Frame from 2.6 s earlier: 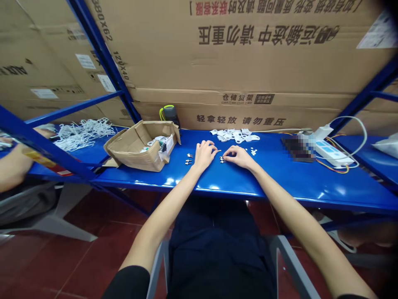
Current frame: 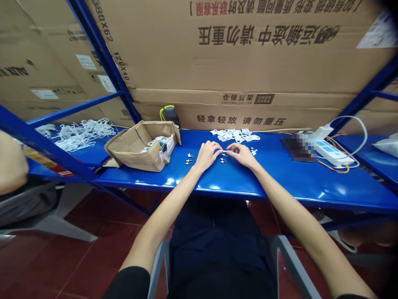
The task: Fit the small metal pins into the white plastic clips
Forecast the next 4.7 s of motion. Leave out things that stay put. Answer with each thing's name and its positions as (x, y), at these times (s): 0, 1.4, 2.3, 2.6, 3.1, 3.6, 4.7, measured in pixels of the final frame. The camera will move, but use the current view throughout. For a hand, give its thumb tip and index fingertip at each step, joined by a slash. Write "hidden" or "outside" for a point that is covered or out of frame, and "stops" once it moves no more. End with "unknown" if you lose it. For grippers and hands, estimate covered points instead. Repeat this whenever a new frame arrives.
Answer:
small white plastic clip: hidden hidden (238, 145) (228, 148) stops
right hand: (227, 152)/(226, 151) (234, 144)/(231, 146) (237, 146)/(237, 148) (228, 148)/(228, 147) stops

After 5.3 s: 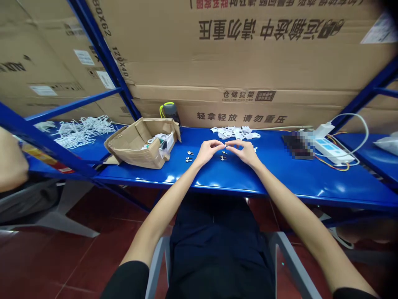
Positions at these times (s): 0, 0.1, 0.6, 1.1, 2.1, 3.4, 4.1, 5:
left hand: (226, 146)/(224, 147) (226, 146)/(224, 146) (225, 147)/(225, 148) (224, 150)/(224, 152) (222, 151)/(222, 153) (222, 152)/(221, 154) (223, 149)/(220, 153) (220, 176)/(218, 163)
right hand: (226, 147)/(225, 146) (227, 146)/(225, 147) (227, 147)/(227, 149) (230, 151)/(229, 152) (225, 154)/(224, 154) (227, 153)/(226, 154) (228, 153)/(226, 154) (231, 175)/(237, 160)

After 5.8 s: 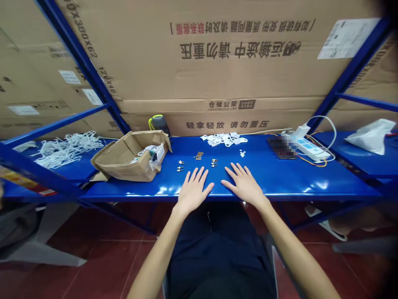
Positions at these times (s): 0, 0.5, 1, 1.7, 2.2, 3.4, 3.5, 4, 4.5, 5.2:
left hand: (213, 184)/(210, 170) (213, 184)/(210, 170) (193, 170)/(186, 157) (193, 159)/(193, 156) (201, 164)/(202, 161) (216, 155)/(218, 157) (217, 154)/(218, 156) (215, 149)/(216, 149) stops
right hand: (222, 181)/(225, 167) (223, 182)/(226, 168) (202, 172)/(208, 158) (205, 153)/(203, 146) (242, 144)/(241, 139) (241, 153)/(242, 152) (241, 152)/(242, 153) (242, 152)/(243, 154) (244, 152)/(246, 153) (245, 153)/(247, 151)

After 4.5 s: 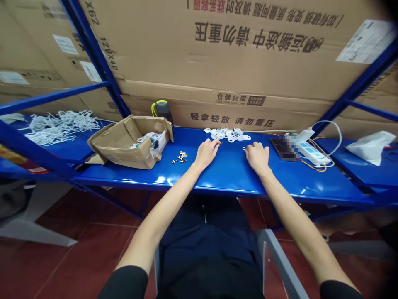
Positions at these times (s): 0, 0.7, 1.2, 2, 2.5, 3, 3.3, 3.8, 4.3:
small white plastic clip: (244, 149) (244, 149) (223, 144) (222, 147) stops
right hand: (247, 150)/(248, 151) (247, 151)/(250, 149) (223, 145)/(223, 144) (224, 147)/(221, 148) (222, 149)/(222, 147) (222, 148)/(224, 146) (222, 148)/(224, 146) (222, 149)/(221, 149) (222, 148)/(221, 150)

